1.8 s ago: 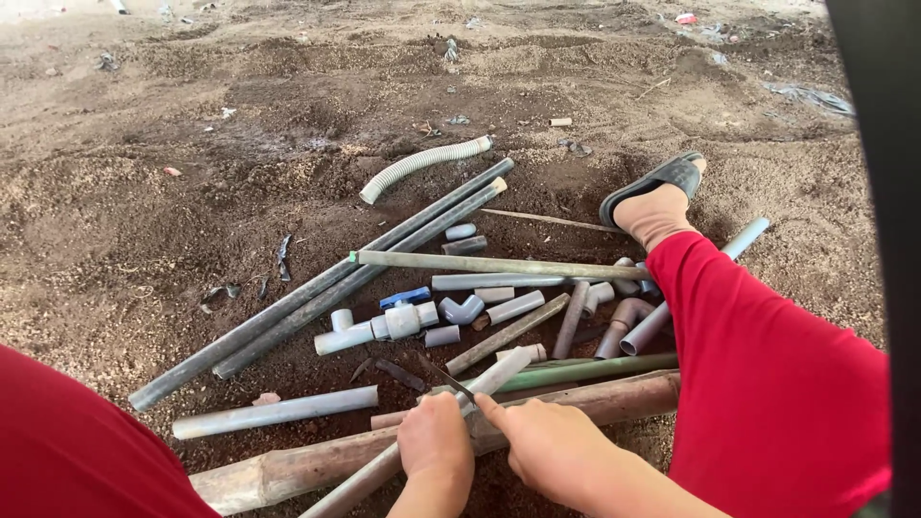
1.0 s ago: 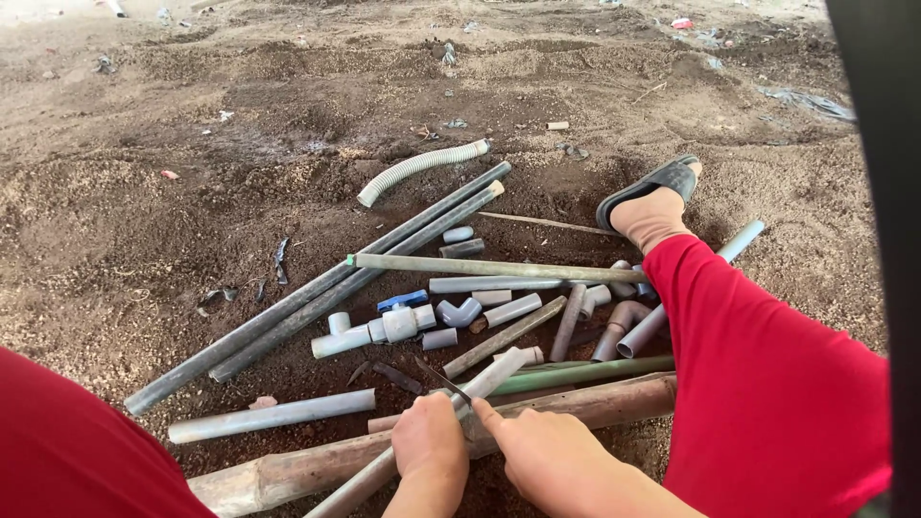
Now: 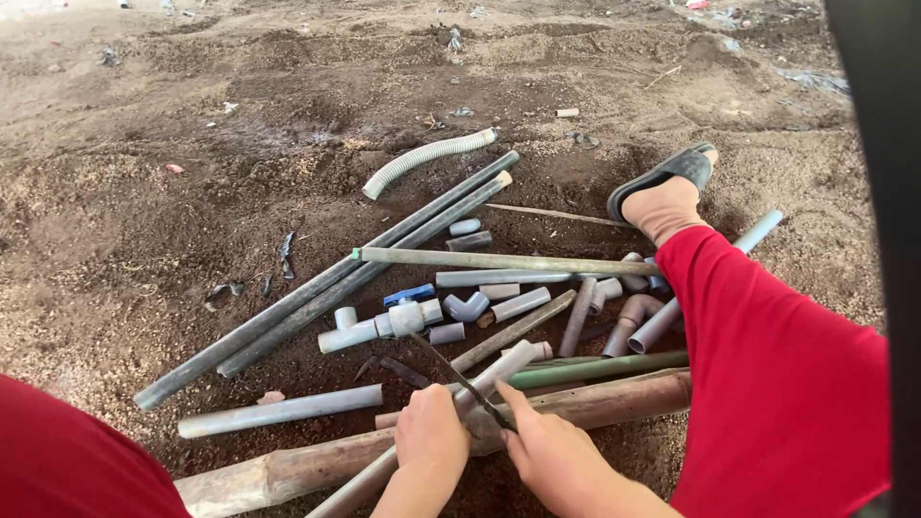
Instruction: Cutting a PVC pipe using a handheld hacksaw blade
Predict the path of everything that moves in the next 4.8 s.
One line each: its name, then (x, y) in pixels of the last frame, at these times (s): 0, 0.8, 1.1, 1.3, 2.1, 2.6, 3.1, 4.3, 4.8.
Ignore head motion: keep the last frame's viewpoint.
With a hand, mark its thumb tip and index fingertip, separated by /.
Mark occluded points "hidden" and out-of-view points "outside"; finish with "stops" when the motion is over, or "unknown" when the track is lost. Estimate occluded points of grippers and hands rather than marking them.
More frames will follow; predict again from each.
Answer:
long gray PVC pipe: (416, 437) (400, 424) (404, 412) (405, 409) (414, 408) (402, 418) (423, 415) (391, 394) (414, 399)
hacksaw blade: (468, 386) (462, 335) (470, 322) (478, 307) (497, 302) (496, 310) (500, 311) (523, 302) (512, 353)
left hand: (456, 424)/(451, 421) (443, 352)/(434, 404) (451, 344)/(462, 404) (451, 349)/(467, 398) (457, 319)/(465, 370) (480, 327)/(455, 382) (477, 348)/(481, 420) (476, 335)/(448, 357) (480, 392)/(450, 377)
right hand: (512, 437)/(507, 383) (512, 411)/(527, 419) (519, 410)/(527, 412) (523, 406)/(526, 424) (540, 404)/(538, 438) (537, 394)/(537, 378) (550, 395)/(530, 410) (554, 392)/(538, 405) (543, 434)/(527, 443)

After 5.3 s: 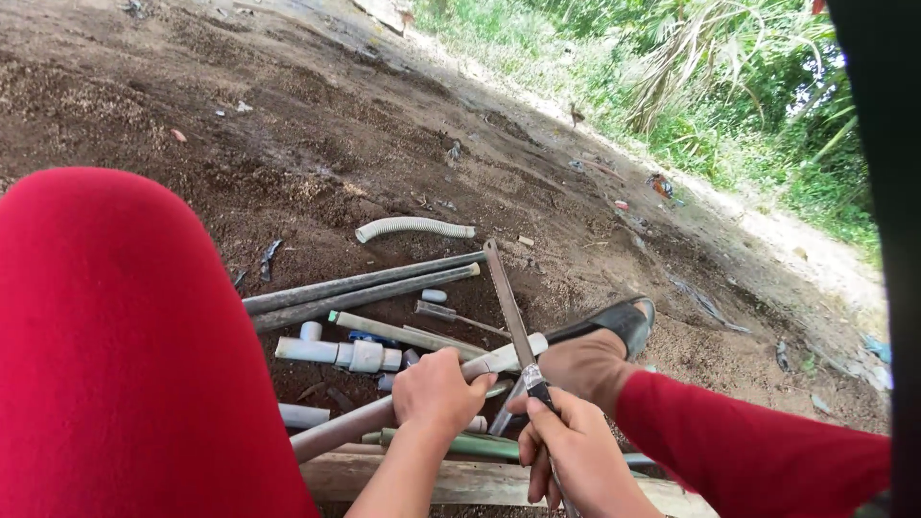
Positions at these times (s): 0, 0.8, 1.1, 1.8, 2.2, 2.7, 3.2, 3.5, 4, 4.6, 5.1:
long gray PVC pipe: (410, 400) (365, 345) (356, 357) (374, 357) (377, 355) (408, 358) (416, 362) (423, 367) (419, 378) (428, 382) (429, 382)
hacksaw blade: (517, 328) (568, 298) (549, 266) (524, 252) (482, 269) (543, 255) (506, 284) (502, 284) (536, 281) (548, 276) (554, 275)
left hand: (490, 381)/(453, 386) (464, 293)/(438, 297) (438, 287)/(430, 285) (466, 325)/(434, 313) (436, 273)/(427, 327) (497, 337)/(466, 309) (498, 326)/(471, 320) (498, 339)/(475, 306) (515, 302)/(491, 335) (502, 291)/(493, 361) (495, 283)/(497, 363)
right hand: (536, 406)/(512, 413) (564, 365)/(549, 371) (541, 338)/(517, 342) (539, 342)/(533, 326) (506, 352)/(505, 360) (546, 328)/(527, 329) (534, 361)/(522, 371) (533, 360)/(530, 376) (545, 345)/(533, 374) (551, 345)/(533, 364) (556, 346)/(539, 356)

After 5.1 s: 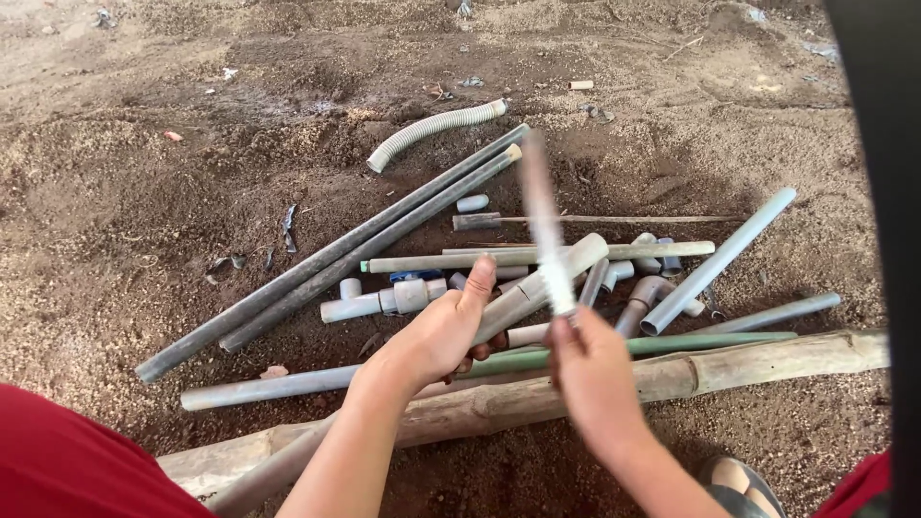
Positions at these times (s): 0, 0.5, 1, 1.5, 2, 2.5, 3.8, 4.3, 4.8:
long gray PVC pipe: (414, 371) (404, 366) (383, 349) (373, 352) (370, 346) (359, 344) (379, 444) (371, 454) (375, 457)
hacksaw blade: (550, 245) (541, 256) (514, 281) (524, 260) (503, 288) (470, 304) (499, 387) (484, 401) (481, 398)
left hand: (479, 260)/(490, 346) (463, 253)/(472, 317) (427, 249)/(465, 322) (437, 274)/(454, 324) (426, 243)/(443, 299) (408, 261)/(405, 313) (455, 412)/(436, 390) (438, 409)/(439, 403) (440, 409)/(441, 408)
right hand: (555, 322)/(537, 334) (546, 326)/(530, 347) (538, 342)/(536, 357) (544, 340)/(533, 359) (540, 349)/(543, 356) (562, 415)/(549, 387) (554, 461)/(548, 434) (544, 484)/(533, 442) (528, 475)/(524, 444)

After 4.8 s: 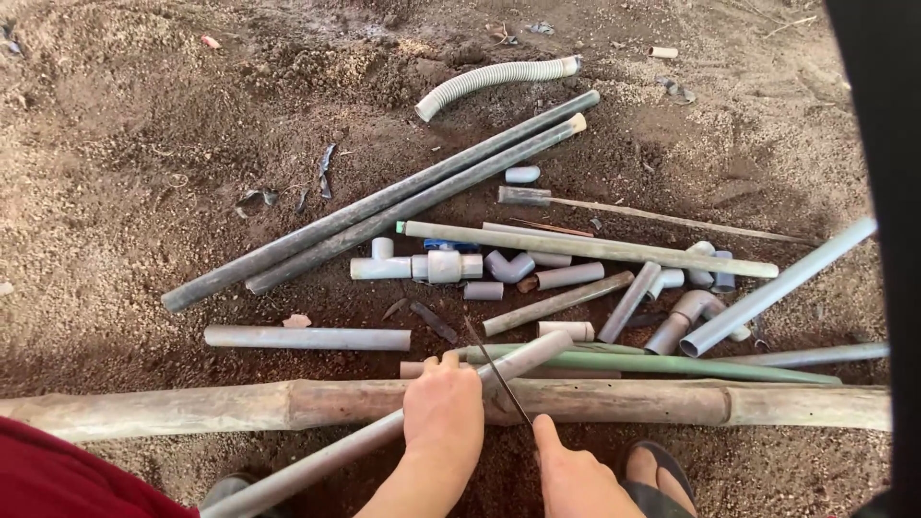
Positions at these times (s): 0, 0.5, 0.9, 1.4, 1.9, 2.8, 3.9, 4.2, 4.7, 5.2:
long gray PVC pipe: (389, 426) (412, 422) (390, 427) (376, 433) (390, 428) (395, 422) (401, 420) stops
hacksaw blade: (504, 383) (514, 398) (507, 392) (510, 396) (516, 394) (515, 392) (511, 384) (497, 360) stops
left hand: (461, 388)/(461, 386) (459, 393)/(458, 390) (464, 394)/(460, 392) (472, 436)/(452, 366) (460, 424)/(456, 369) stops
right hand: (544, 471)/(542, 437) (566, 481)/(564, 462) (549, 470)/(553, 456) (546, 472)/(555, 461) (569, 484)/(570, 447) (571, 482)/(568, 448) (561, 468)/(562, 434) (538, 429)/(540, 413) (540, 430)/(537, 408) (546, 438)/(545, 413)

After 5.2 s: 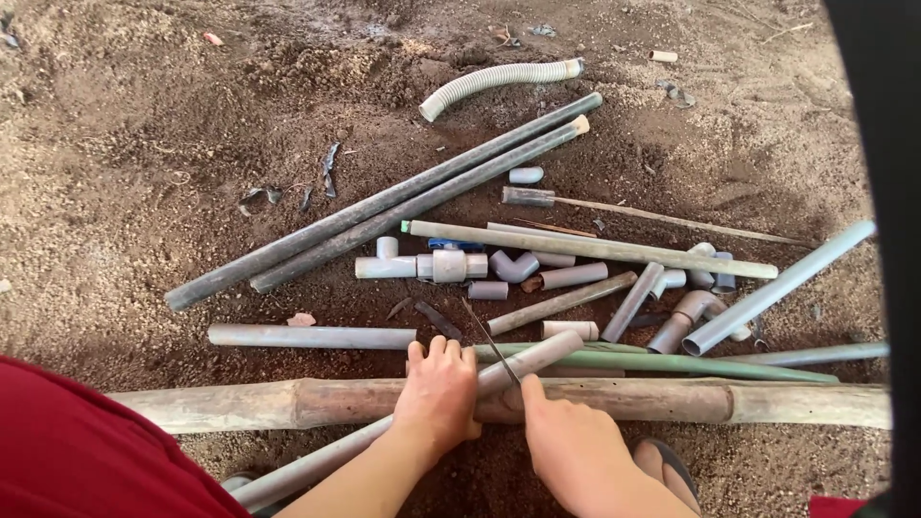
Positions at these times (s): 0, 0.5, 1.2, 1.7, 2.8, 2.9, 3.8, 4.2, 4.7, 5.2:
hacksaw blade: (498, 354) (496, 353) (511, 375) (514, 379) (517, 382) (506, 370) (528, 397) (511, 370) (509, 367) (505, 362)
right hand: (545, 434)/(544, 409) (542, 424)/(539, 405) (567, 462)/(564, 420) (573, 471)/(570, 426) (573, 466)/(570, 425) (559, 448)/(556, 420) (591, 490)/(588, 466) (567, 451)/(563, 425) (561, 444)/(556, 417) (560, 440)/(556, 416)

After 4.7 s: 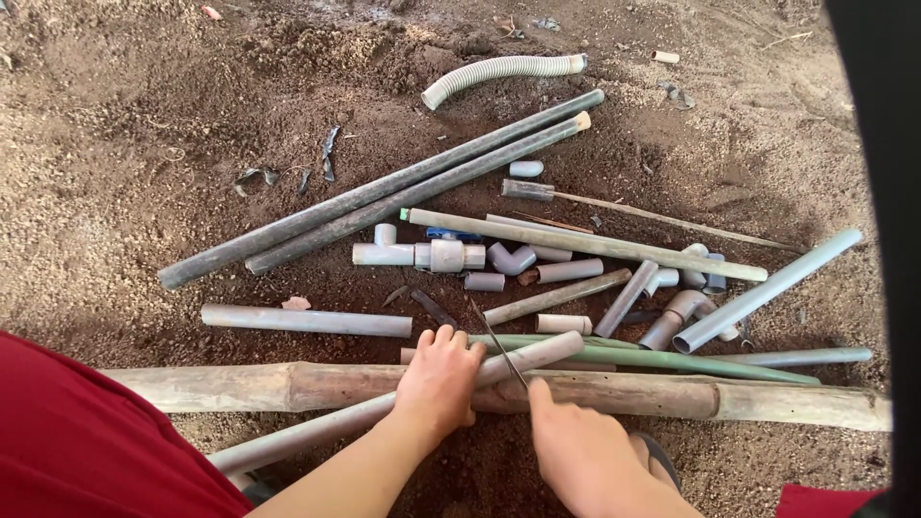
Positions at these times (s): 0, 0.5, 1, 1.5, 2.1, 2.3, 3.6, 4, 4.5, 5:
hacksaw blade: (507, 358) (503, 353) (504, 353) (497, 347) (516, 378) (511, 368) (520, 382) (506, 357) (504, 351) (499, 344)
left hand: (459, 413)/(469, 357) (459, 411)/(467, 356) (458, 412)/(468, 355) (460, 377)/(466, 356) (474, 374)/(469, 364) stops
right hand: (556, 435)/(551, 409) (555, 432)/(552, 408) (549, 424)/(549, 409) (540, 427)/(537, 397) (563, 454)/(564, 436) (554, 437)/(555, 425) (567, 462)/(569, 446) (547, 419)/(548, 409) (543, 416)/(546, 403) (535, 402)/(538, 389)

